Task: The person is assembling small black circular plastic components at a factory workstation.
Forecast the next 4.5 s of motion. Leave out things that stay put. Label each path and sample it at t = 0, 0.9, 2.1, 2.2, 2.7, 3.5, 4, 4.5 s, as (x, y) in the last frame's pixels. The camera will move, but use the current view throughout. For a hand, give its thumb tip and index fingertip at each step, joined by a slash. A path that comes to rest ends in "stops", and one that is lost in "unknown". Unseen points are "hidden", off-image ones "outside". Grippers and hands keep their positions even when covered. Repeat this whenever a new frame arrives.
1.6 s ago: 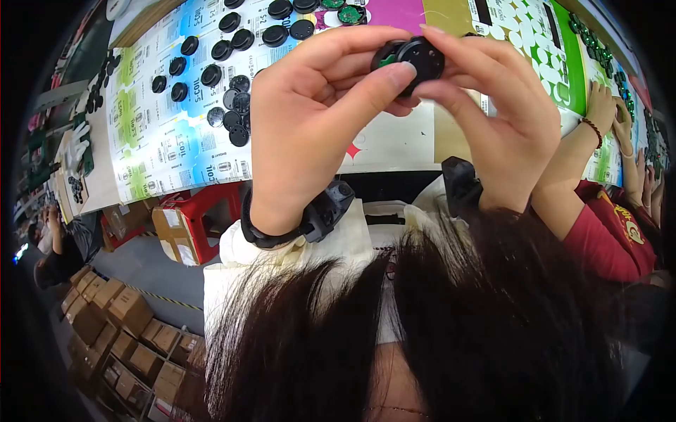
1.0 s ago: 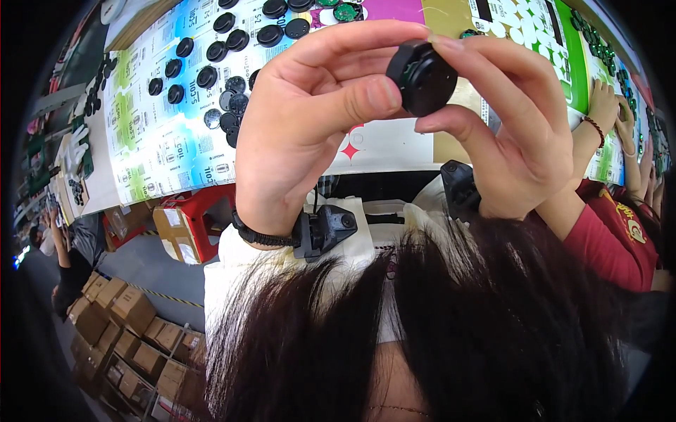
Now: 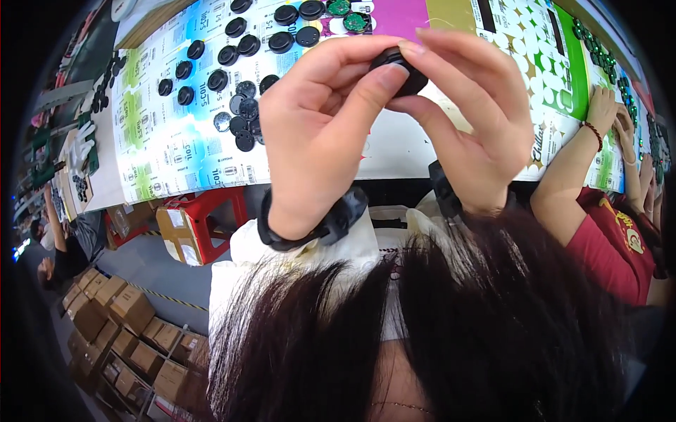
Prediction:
black round housing with green circuit board: (395, 70) (175, 108) stops
black round cover: (408, 74) (175, 107) (179, 103) stops
black round housing with green circuit board: (338, 7) (338, 7) (387, 23) (408, 45) (431, 68) (427, 91) (431, 92) (440, 96)
black round cover: hidden hidden (449, 64) (444, 58) (438, 78) (468, 97) (454, 102) (451, 102)
left hand: (399, 79)/(401, 41) (183, 110)/(171, 97) (397, 31)/(399, 14) (419, 49)/(419, 29) (427, 77)/(441, 44) (418, 96)/(429, 54) (411, 85)/(441, 59) (441, 78)/(445, 69)
right hand: (402, 99)/(408, 48) (255, 102)/(246, 94) (469, 82)/(471, 65) (469, 80)/(469, 61) (467, 102)/(465, 79) (453, 124)/(479, 56) (460, 120)/(492, 46) (436, 135)/(450, 65)

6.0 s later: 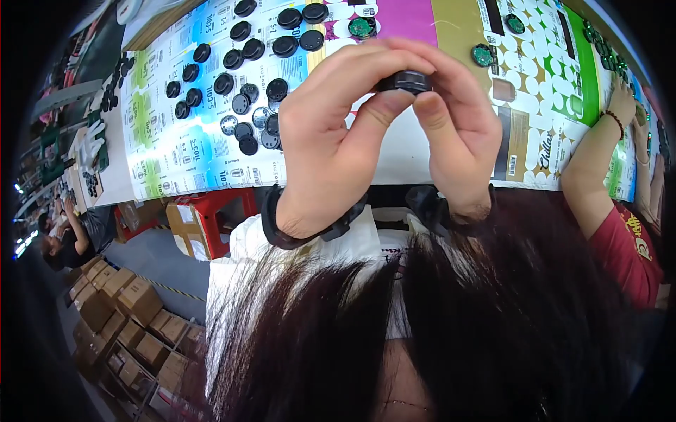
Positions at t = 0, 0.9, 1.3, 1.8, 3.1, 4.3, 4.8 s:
black round housing with green circuit board: (361, 27) (361, 27) (361, 28) (374, 28) (475, 78) (412, 52) hidden
black round cover: (277, 90) (267, 77) (344, 67) (447, 59) (500, 94) (411, 45) hidden
left hand: (399, 86)/(410, 53) outside (359, 19)/(356, 6) (377, 28)/(371, 14) (417, 64)/(429, 35) (415, 44)/(442, 18) outside
right hand: (422, 94)/(412, 41) (289, 91)/(275, 84) (351, 83)/(346, 70) (457, 63)/(454, 42) (449, 134)/(484, 47) (380, 118)/(372, 73) (305, 167)/(290, 155)

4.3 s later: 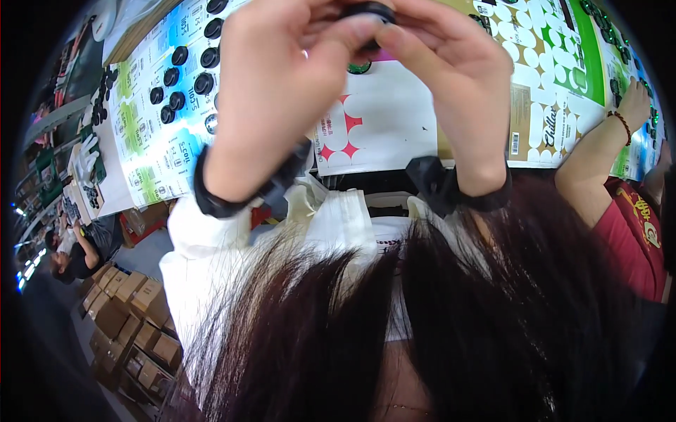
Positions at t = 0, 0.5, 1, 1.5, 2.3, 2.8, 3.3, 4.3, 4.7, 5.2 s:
black round housing with green circuit board: (330, 41) (330, 41) (333, 40) (391, 54) (454, 93) (460, 112) (457, 153) (382, 112) (315, 118) (179, 56)
black round cover: hidden hidden (370, 87) (456, 62) (478, 111) (479, 131) (449, 126) (392, 120) (313, 113) (179, 55)
black round cover: hidden hidden hidden hidden hidden hidden hidden hidden (246, 116) (271, 92)
left hand: (378, 15)/outside outside (335, 34)/(335, 17) (389, 47)/(399, 31) (434, 70)/(431, 45) (422, 74)/(431, 55) (405, 120)/(424, 44) (404, 131)/(422, 66) (366, 98)/(383, 68) (170, 26)/(167, 19)
right hand: (360, 103)/(344, 54) (291, 160)/(274, 150) (384, 89)/(379, 69) (459, 68)/(464, 20) (482, 109)/(481, 54) (461, 130)/(491, 58) unknown

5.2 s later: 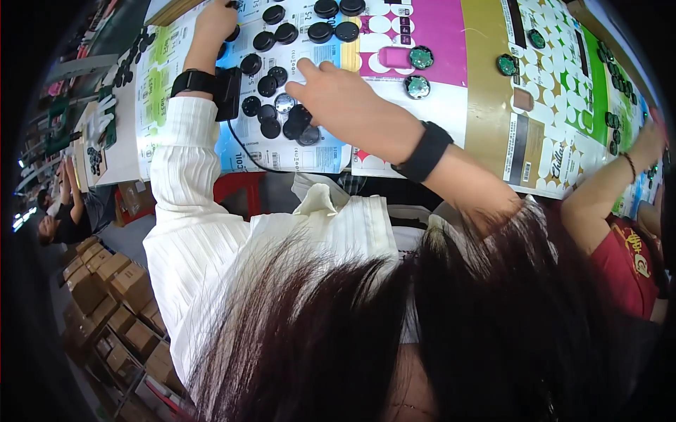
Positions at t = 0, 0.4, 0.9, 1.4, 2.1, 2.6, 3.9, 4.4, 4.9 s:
black round housing with green circuit board: (230, 32) (255, 4) stops
black round cover: (230, 31) (255, 3) stops
black round housing with green circuit board: (420, 57) (420, 57) (439, 51) (477, 81) (464, 83) (462, 85) (211, 96) stops
black round cover: (345, 79) (358, 72) (491, 79) (481, 92) (473, 99) (470, 93) (211, 95) stops
black round cover: hidden hidden hidden hidden hidden hidden (347, 100) (498, 80) (497, 74)
left hand: (226, 0)/outside (363, 5)/outside (436, 53)/(436, 39) (467, 88)/(478, 75) (448, 97)/(453, 59) (449, 95)/(454, 61) (297, 64)/(290, 33) (420, 85)/(421, 71) (406, 85)/(410, 74)
right hand: (318, 104)/(302, 90) (371, 88)/(356, 71) (499, 83)/(505, 69) (486, 98)/(486, 66) (455, 128)/(477, 69) (452, 118)/(470, 65) (366, 109)/(359, 96) (495, 85)/(497, 66) (504, 81)/(505, 68)

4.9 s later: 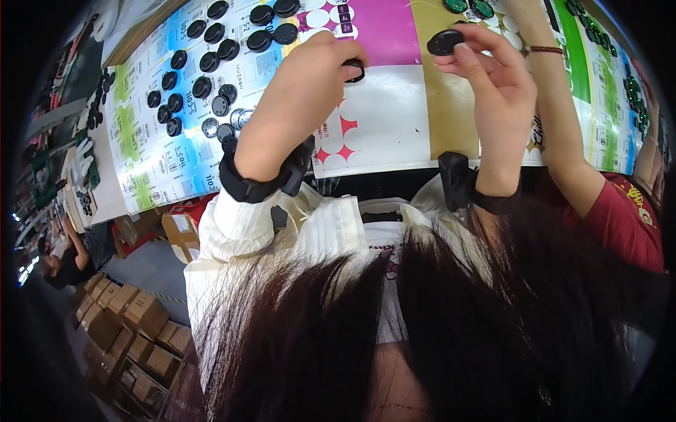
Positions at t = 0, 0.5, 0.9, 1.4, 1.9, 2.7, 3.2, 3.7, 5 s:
black round housing with green circuit board: (353, 71) (365, 43) (385, 38) (380, 41) (385, 37) (378, 36) (332, 32) (163, 66) (156, 71)
black round cover: (446, 42) (413, 34) (415, 40) (412, 44) (404, 50) (392, 40) (338, 33) (164, 65) (156, 70)
black round housing with green circuit board: hidden outside outside outside outside outside outside outside (285, 62)
black round housing with green circuit board: hidden hidden outside outside outside outside outside (423, 14) (315, 79)
left hand: (354, 75)/(356, 62) (387, 46)/(393, 25) (402, 49)/(393, 21) (376, 43)/(388, 17) (370, 42)/(395, 17) (383, 47)/(388, 13) (316, 21)/(331, 7) (168, 66)/(161, 59) (309, 59)/(301, 46)
right hand: (454, 49)/(454, 34) (435, 55)/(437, 48) (422, 61)/(427, 50) (418, 70)/(419, 18) (406, 85)/(410, 13) (411, 66)/(408, 6) (397, 27)/outside (397, 32)/outside (394, 59)/(365, 16)

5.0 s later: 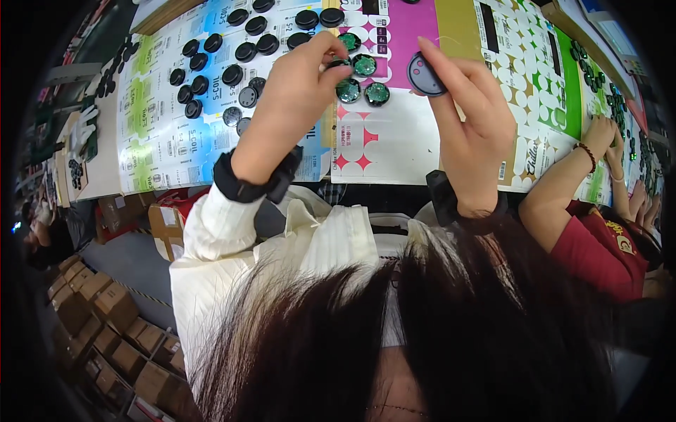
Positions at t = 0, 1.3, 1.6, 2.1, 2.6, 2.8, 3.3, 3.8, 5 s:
black round housing with green circuit board: (338, 69) (424, 91) (422, 94) (392, 94) (205, 105) (169, 123) (185, 107) stops
black round cover: (428, 74) (438, 95) (434, 98) (400, 94) (207, 105) (169, 122) (185, 106) stops
black round cover: (274, 143) (274, 143) (274, 143) (274, 143) (274, 143) (290, 138) (346, 124) (413, 101) (423, 109)
black round housing with green circuit board: (348, 90) (348, 90) (348, 90) (348, 90) (348, 90) (348, 90) (348, 90) (376, 92) (409, 102)
left hand: (348, 72)/(342, 58) (419, 98)/(422, 57) (416, 99)/(421, 60) (391, 96)/(400, 72) (212, 93)/(217, 78) (173, 125)/(166, 113) (337, 90)/(326, 77) (377, 91)/(374, 79) (400, 109)/(409, 68)
right hand: (432, 86)/(423, 47) (427, 133)/(441, 72) (428, 136)/(436, 76) (397, 119)/(400, 69) (308, 116)/(303, 86) (287, 145)/(273, 129) (366, 125)/(352, 113) (421, 107)/(420, 84) (416, 138)/(422, 77)

